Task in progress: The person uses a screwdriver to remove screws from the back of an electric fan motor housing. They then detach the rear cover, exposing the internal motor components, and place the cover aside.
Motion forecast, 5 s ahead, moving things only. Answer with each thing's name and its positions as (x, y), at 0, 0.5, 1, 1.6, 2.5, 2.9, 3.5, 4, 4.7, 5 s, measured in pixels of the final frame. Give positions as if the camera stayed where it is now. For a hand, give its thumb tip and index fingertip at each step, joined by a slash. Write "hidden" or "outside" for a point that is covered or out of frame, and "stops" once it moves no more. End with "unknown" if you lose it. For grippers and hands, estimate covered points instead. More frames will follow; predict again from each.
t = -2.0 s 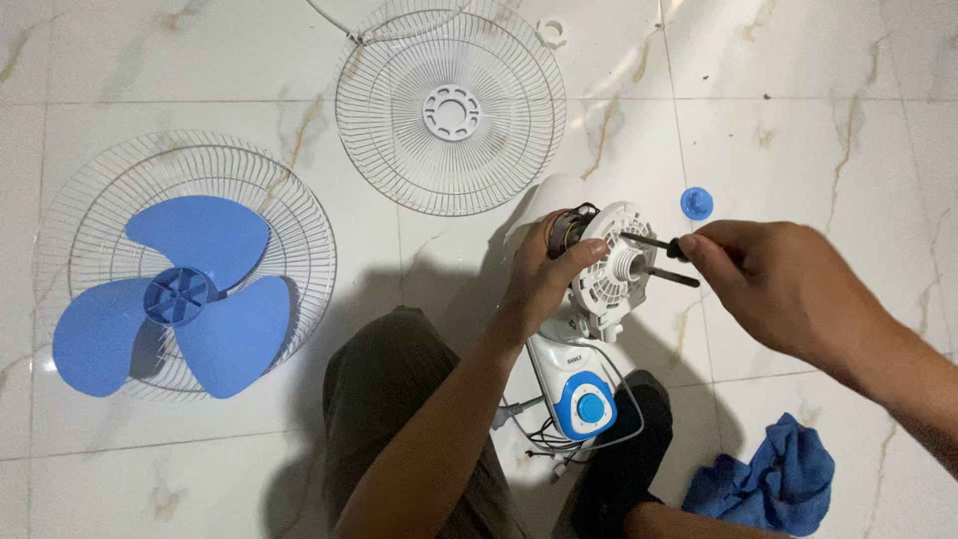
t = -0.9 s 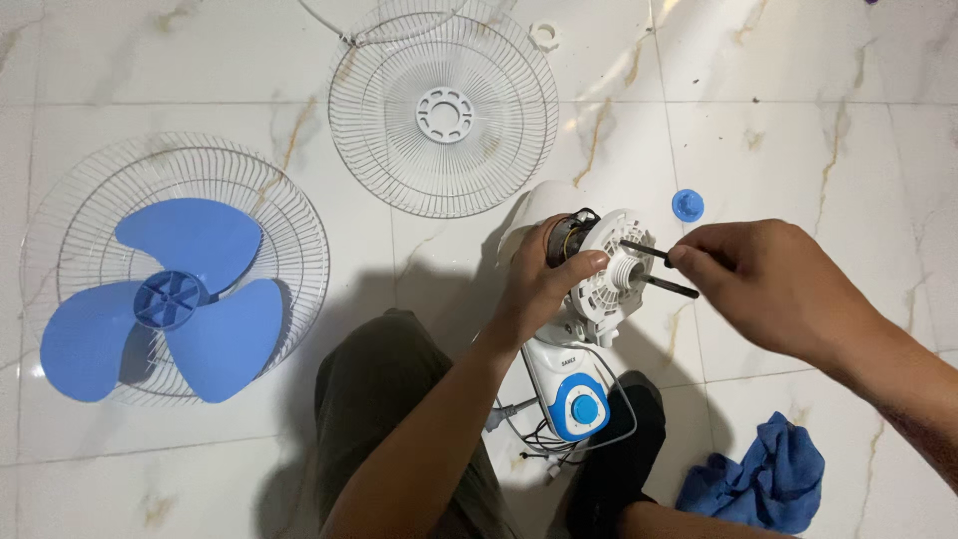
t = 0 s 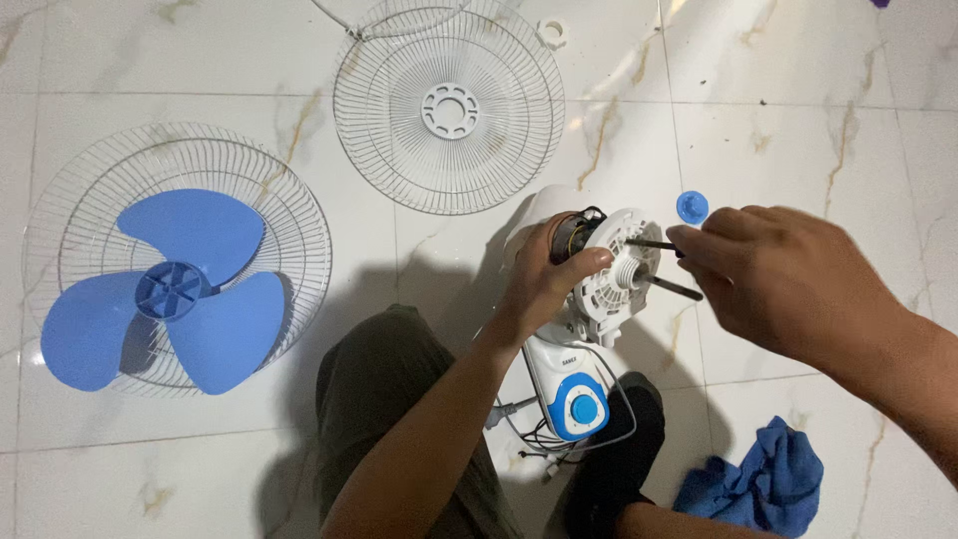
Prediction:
black-handled screwdriver: (678, 249) (684, 256) (684, 248) (676, 257) (666, 246) (677, 249) (660, 251) (669, 246) (684, 242) (711, 152)
white fan body with motor and blue dial: (585, 310) (586, 311) (587, 312) (584, 311) (585, 310) (584, 312) (583, 312) (583, 312) (579, 323) (599, 290)
left hand: (607, 256)/(608, 236) (604, 253)/(605, 228) (605, 260)/(604, 236) (606, 254)/(604, 236) (599, 253)/(599, 239) (598, 253)/(597, 239) (595, 253)/(594, 247) (593, 252)/(592, 241) (584, 251)/(585, 243) (578, 213)/(587, 206)
right hand: (689, 267)/(682, 244) (687, 273)/(685, 240) (677, 268)/(685, 231) (677, 283)/(672, 240) (685, 262)/(682, 238) (692, 268)/(682, 234) (671, 275)/(666, 252) (683, 263)/(669, 237) (682, 247)/(671, 229) (713, 166)/(696, 150)

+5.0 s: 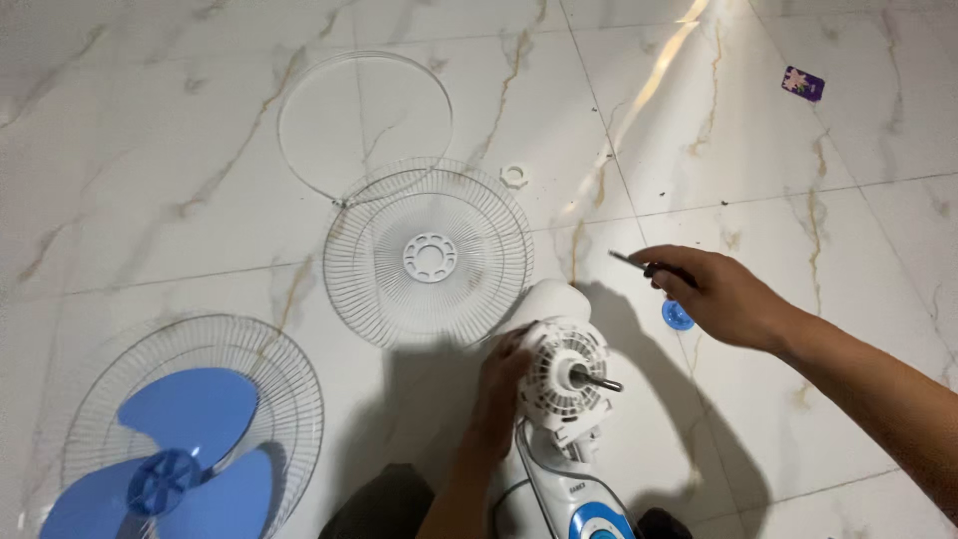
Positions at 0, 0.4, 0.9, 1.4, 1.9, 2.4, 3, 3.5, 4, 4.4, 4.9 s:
black-handled screwdriver: (651, 269) (672, 188) (618, 166) (612, 214) (583, 292) (548, 387) (557, 389) (599, 324) (578, 361) (571, 361) (569, 363)
white fan body with motor and blue dial: (566, 419) (565, 367) (558, 367) (562, 378) (561, 397) stops
left hand: (530, 349)/(546, 332) (526, 334)/(542, 319) (508, 340)/(531, 328) (517, 320)/(537, 312) (514, 325)/(536, 317) (518, 328)/(539, 319) (528, 332)/(538, 322) (521, 332)/(540, 322) stops
right hand: (654, 284)/(639, 267) (658, 201)/(665, 197) (608, 169)/(615, 168) (597, 228)/(599, 229) (571, 364)/(563, 360) (558, 358)/(545, 357) (560, 363)/(550, 363) (603, 346)/(582, 298) (606, 383)/(589, 355) (596, 383)/(580, 357) (593, 383)/(576, 357)

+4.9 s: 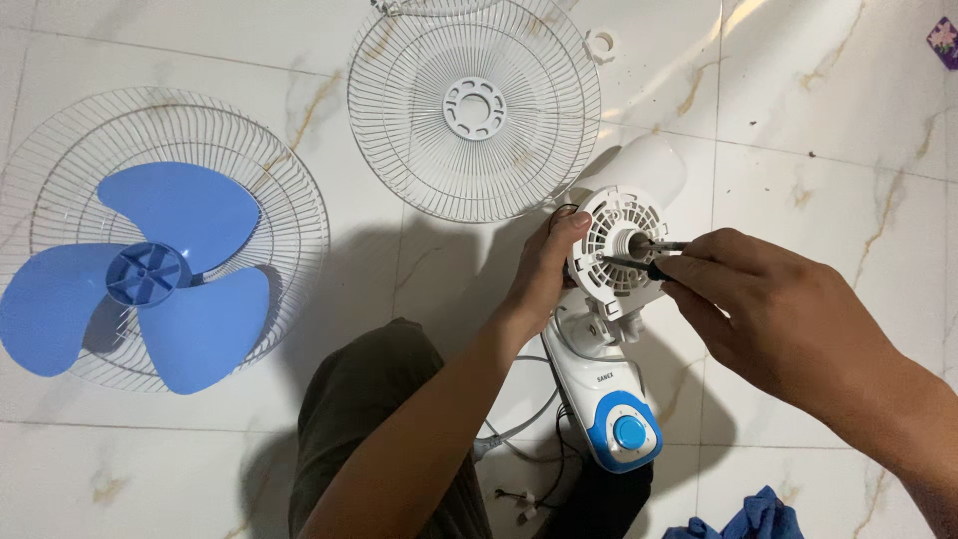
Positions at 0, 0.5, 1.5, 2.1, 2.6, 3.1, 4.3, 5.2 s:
black-handled screwdriver: (656, 269) (650, 259) (681, 256) (657, 264) (654, 264) (650, 265) (652, 259) (664, 268)
right hand: (679, 299)/(667, 265) (692, 282)/(670, 260) (708, 282)/(710, 261) (683, 290)/(683, 263) (676, 290)/(679, 264) (672, 293)/(674, 270) (700, 281)/(741, 276) (675, 293)/(714, 262)

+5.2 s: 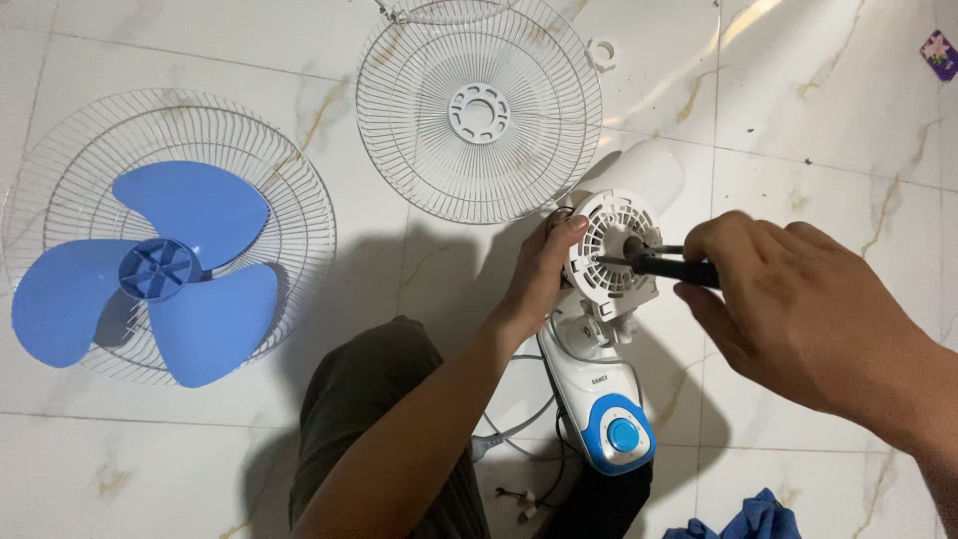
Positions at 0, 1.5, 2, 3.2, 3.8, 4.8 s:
black-handled screwdriver: (662, 268) (661, 276) (659, 286) (676, 319) (669, 310) (670, 308)
left hand: (575, 224)/(589, 224) (586, 232)/(594, 217) (590, 241)/(601, 226) (613, 255)/(601, 228) (610, 261)/(593, 219) (607, 253)/(589, 214)
right hand: (673, 292)/(710, 263) (679, 309)/(704, 267) (687, 320)/(722, 298) (700, 357)/(713, 314) (704, 348)/(696, 322) (701, 351)/(700, 320)

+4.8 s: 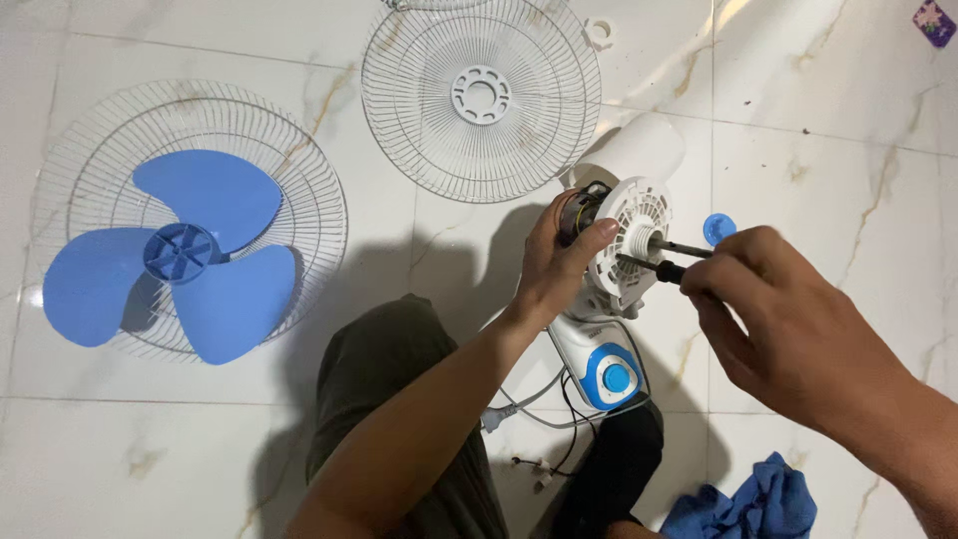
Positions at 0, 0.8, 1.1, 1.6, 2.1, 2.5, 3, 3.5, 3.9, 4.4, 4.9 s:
black-handled screwdriver: (671, 273) (668, 268) (663, 266) (655, 272) (790, 93) outside (749, 83) (774, 227) (685, 258) (675, 255) (667, 256)
white fan body with motor and blue dial: (612, 286) (607, 287) (604, 287) (607, 291) (591, 262) (583, 213) (580, 204) (610, 256) (607, 273) stops
small metal screw: hidden hidden hidden hidden outside hidden hidden hidden hidden hidden (629, 248)
left hand: (609, 225)/(592, 192) (603, 225)/(598, 203) (604, 230)/(593, 201) (601, 221)/(599, 187) (550, 205)/(558, 195) (545, 176)/(549, 193) (537, 153)/(551, 169) (551, 174)/(579, 177) (572, 208)/(585, 186) (579, 208)/(587, 190) (584, 215)/(588, 193)
right hand: (702, 312)/(700, 283) (700, 308)/(693, 272) (703, 300)/(683, 256) (681, 310)/(667, 271) (768, 111)/(783, 100) outside (679, 27)/(679, 26) (715, 241)/(708, 231) (648, 257)/(639, 256) (636, 256)/(636, 254) (633, 254)/(640, 259)

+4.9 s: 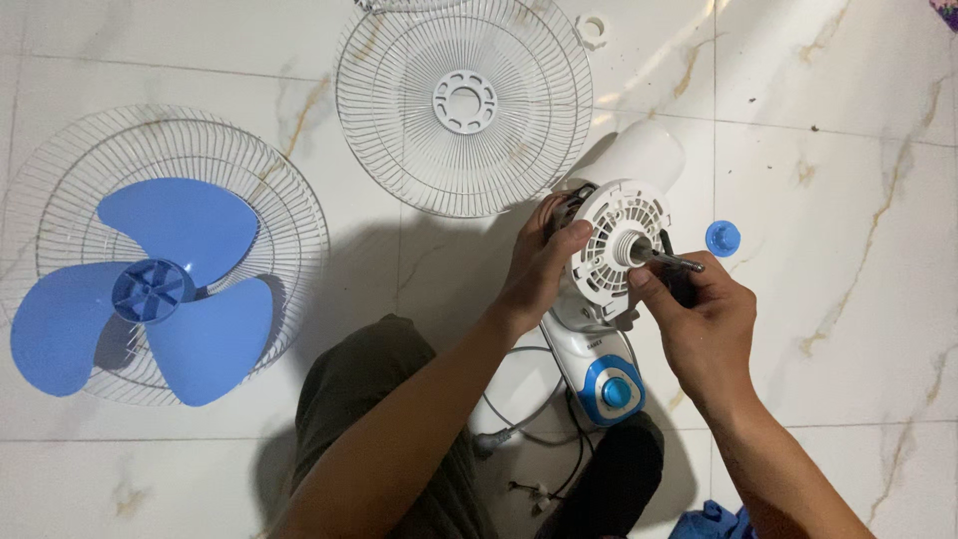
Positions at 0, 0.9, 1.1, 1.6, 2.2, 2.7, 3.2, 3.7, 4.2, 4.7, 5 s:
black-handled screwdriver: (674, 274) (673, 265) (683, 267) (702, 272) (679, 264) (711, 256) (683, 252) (670, 259) (674, 262) stops
small metal screw: (630, 268) (635, 265) (638, 265) (651, 268) hidden hidden (630, 254) hidden hidden hidden hidden
left hand: (582, 229)/(588, 200) (580, 220)/(586, 194) (578, 219)/(583, 193) (575, 218)/(580, 195) (578, 220)/(582, 193) (557, 206)/(568, 200) (560, 211)/(568, 204) (574, 219)/(579, 196) (578, 223)/(580, 200) stops
right hand: (636, 271)/(644, 275) (643, 272)/(642, 260) (646, 278)/(646, 260) (662, 276)/(661, 263) (648, 266)/(648, 259) (674, 262)/(666, 265) (637, 260)/(639, 250) (630, 272)/(635, 264) (629, 278)/(636, 265) (643, 275)/(640, 262) (639, 275)/(639, 265)

